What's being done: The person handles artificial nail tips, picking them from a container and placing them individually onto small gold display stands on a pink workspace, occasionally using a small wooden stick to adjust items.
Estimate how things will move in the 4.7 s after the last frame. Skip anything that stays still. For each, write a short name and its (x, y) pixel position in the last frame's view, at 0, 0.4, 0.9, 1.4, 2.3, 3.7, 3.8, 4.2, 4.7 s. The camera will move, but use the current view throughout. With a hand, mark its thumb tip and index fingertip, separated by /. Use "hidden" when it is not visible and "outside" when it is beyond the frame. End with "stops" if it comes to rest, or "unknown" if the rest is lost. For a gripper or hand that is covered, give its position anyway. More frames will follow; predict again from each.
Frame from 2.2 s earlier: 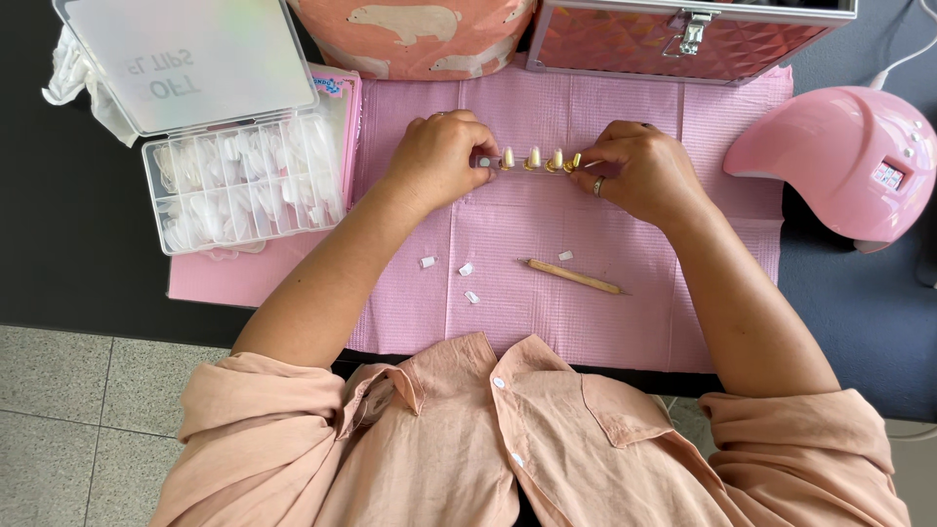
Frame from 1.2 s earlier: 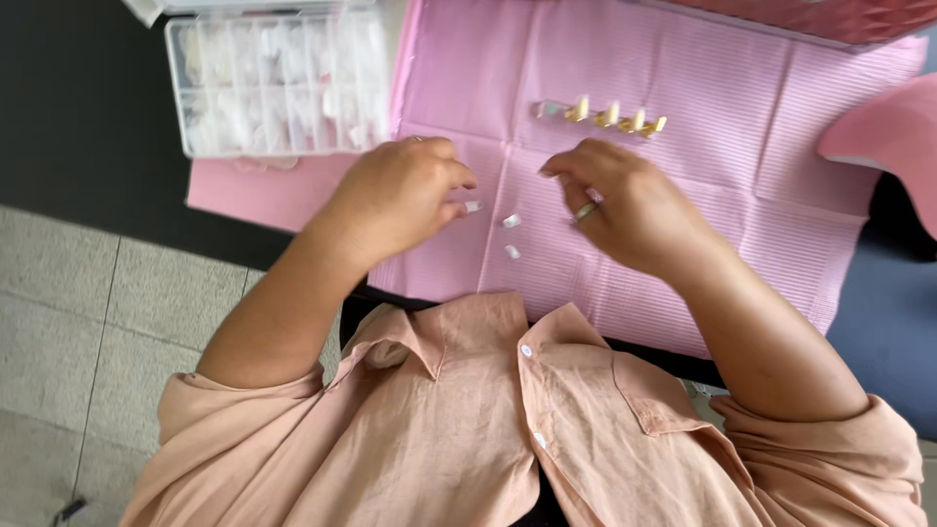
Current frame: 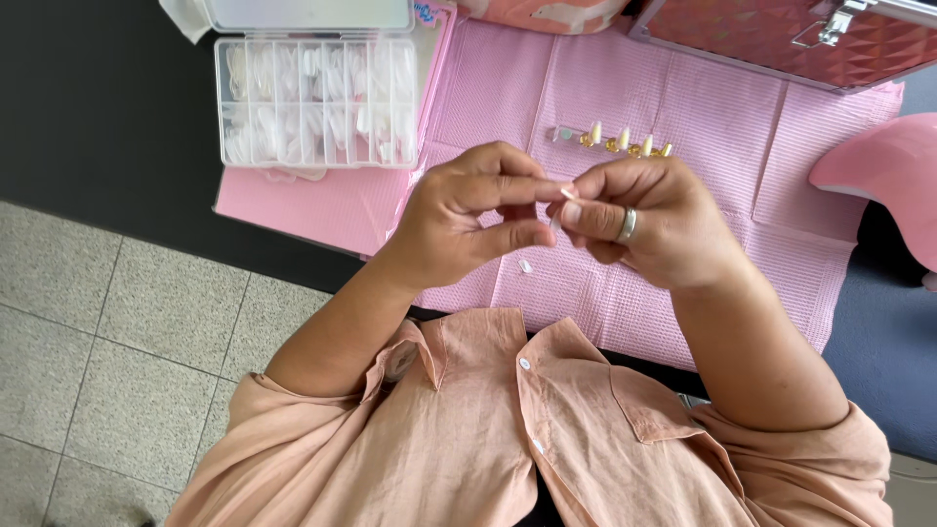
thin wooden toothpick: hidden hidden hidden hidden hidden (614, 246) (619, 234) (616, 242) (674, 237)
small translucent adhesive tab: (556, 214) (555, 230) (583, 272) (580, 277) (578, 272) (582, 258) (581, 251) (580, 257) (572, 258)
left hand: (558, 234)/(564, 190) (563, 247)/(579, 201) (580, 286)/(605, 239) (585, 294)/(599, 245) (582, 287)/(591, 246) (582, 275)/(594, 233) (585, 274)/(594, 227) (586, 275)/(595, 232) (569, 276)/(589, 231)
right hand: (563, 213)/(567, 218) (622, 207)/(604, 222) (627, 267)/(636, 252) (611, 281)/(630, 265) (602, 282)/(621, 266) (607, 242)/(612, 247) (614, 238)/(602, 240) (599, 240)/(607, 245) (677, 243)/(649, 214)

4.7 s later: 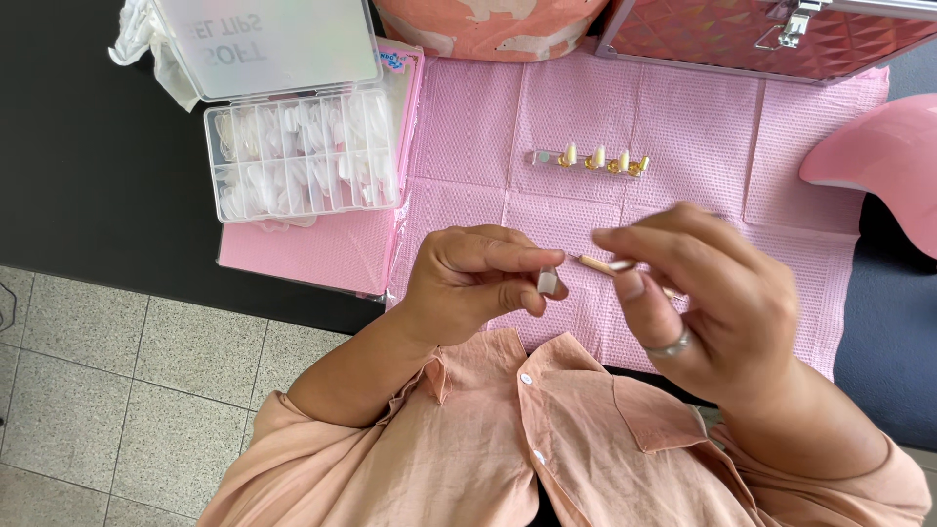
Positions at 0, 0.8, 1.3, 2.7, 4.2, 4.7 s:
small translucent adhesive tab: (548, 283) (555, 301) (553, 304) (551, 305) (556, 290) (556, 284)
left hand: (538, 305)/(552, 260) (547, 323)/(567, 279) (542, 319)/(568, 285) (539, 319)/(567, 283) (541, 304)/(570, 269) (544, 298)/(567, 268)
right hand: (625, 273)/(603, 243) (578, 299)/(589, 292) (570, 309)/(587, 304) (574, 318)/(583, 306) (579, 276)/(584, 269) (575, 282)/(575, 269)

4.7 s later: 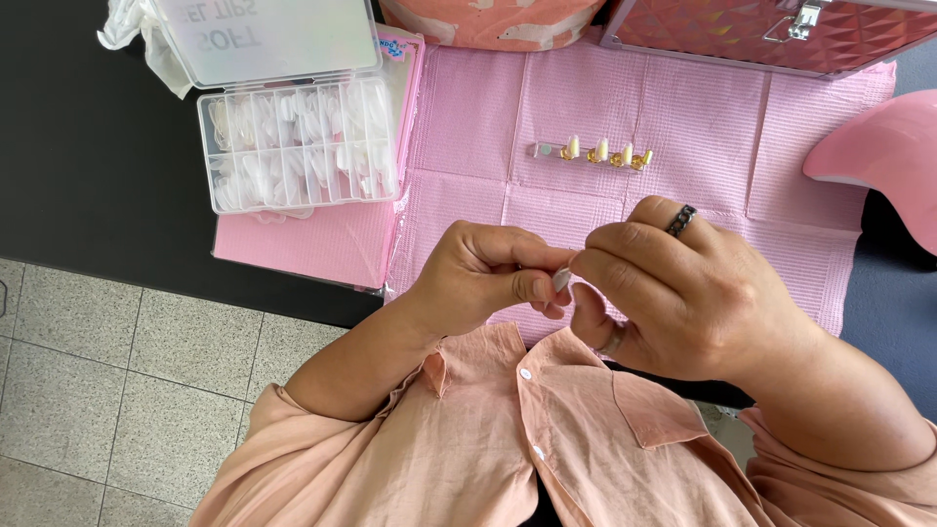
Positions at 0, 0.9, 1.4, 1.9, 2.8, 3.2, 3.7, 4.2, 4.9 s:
small translucent adhesive tab: (561, 278) (566, 272) (491, 218) (469, 213) (477, 221) (483, 222) (552, 255) (631, 263) (656, 246)
left hand: (548, 291)/(572, 262) (551, 279)/(576, 252) (493, 242)/(500, 203) (479, 234)/(477, 195) (480, 237)/(480, 203) (486, 242)/(486, 208) (550, 265)/(553, 239) (628, 266)/(641, 254) (658, 247)/(663, 231)
right hand: (582, 276)/(581, 263) (576, 284)/(591, 259) (551, 260)/(555, 262) (550, 256)/(539, 250) (549, 264)/(543, 261) (539, 267)/(531, 260) (568, 265)/(561, 260) (634, 264)/(622, 270) (668, 255)/(686, 218)

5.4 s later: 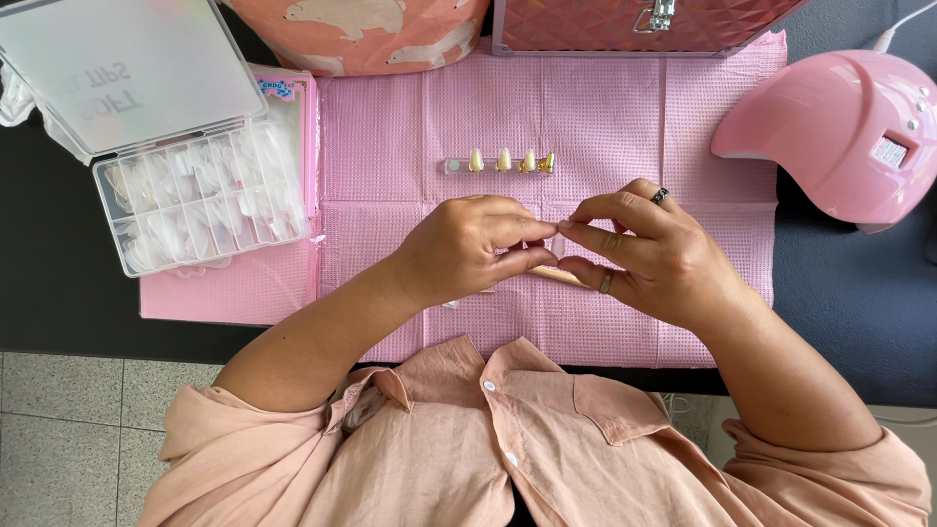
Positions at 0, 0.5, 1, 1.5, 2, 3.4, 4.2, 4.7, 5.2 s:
nail display strip with gold stands and tips: (499, 164) (499, 164) (523, 162) (521, 164) (521, 164) (502, 164) stops
small translucent adhesive tab: (553, 243) (557, 232) (553, 159) (546, 158) (545, 159) hidden hidden hidden hidden
left hand: (548, 251)/(553, 240) (551, 235)/(562, 218) (529, 185)/(533, 138) (535, 176)/(533, 156) (536, 175)/(532, 156) (496, 175)/(495, 160) (468, 175)/(465, 161) (414, 196)/(418, 167) (438, 262)/(431, 259)
right hand: (562, 251)/(563, 232) (553, 235)/(560, 220) (548, 169)/(558, 142) (543, 169)/(552, 145) (544, 171)/(553, 145) (515, 176)/(529, 158) (525, 178)/(528, 157) (556, 175)/(562, 134) (539, 257)/(541, 250)

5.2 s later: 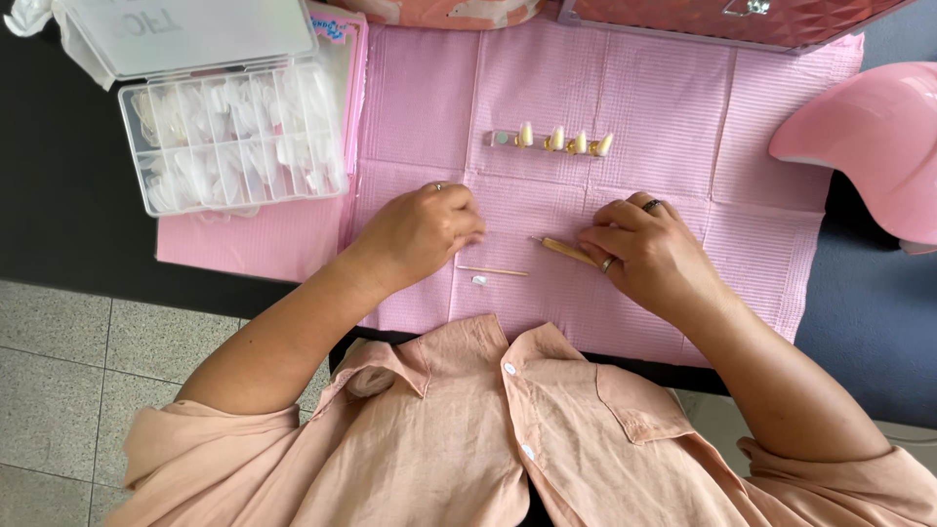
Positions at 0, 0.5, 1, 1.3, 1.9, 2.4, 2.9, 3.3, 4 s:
wooden dotting tool: (580, 256) (580, 256) (580, 256) (580, 256) (580, 256) (580, 256) (580, 256) (589, 257) (429, 189)
left hand: (477, 239)/(469, 235) (481, 288)/(468, 288) (462, 234)/(459, 246) (447, 209)/(446, 223) (386, 64)/(396, 71) (403, 176)/(404, 186) (405, 112)/(409, 128) (460, 164)/(454, 171) (385, 165)/(385, 159)
right hand: (583, 245)/(586, 238) (588, 250)/(596, 246) (592, 254)/(599, 248) (591, 253)/(599, 248) (603, 252)/(592, 247) (420, 79)/(402, 86) (554, 240)/(558, 220) (595, 265)/(606, 262) (429, 178)/(435, 159)

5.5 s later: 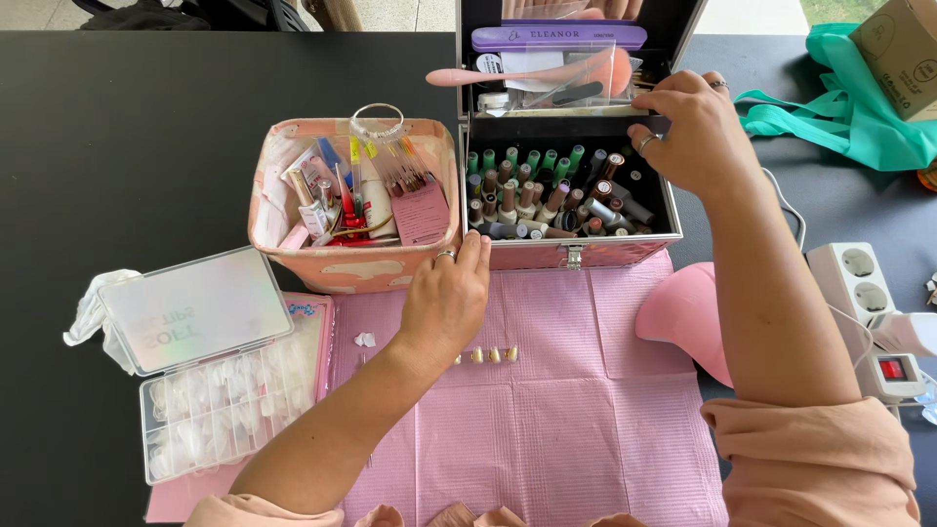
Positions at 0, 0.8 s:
left hand: (461, 267)/(485, 236) (506, 251)/(509, 252)
right hand: (634, 131)/(634, 105) (573, 273)/(573, 247)

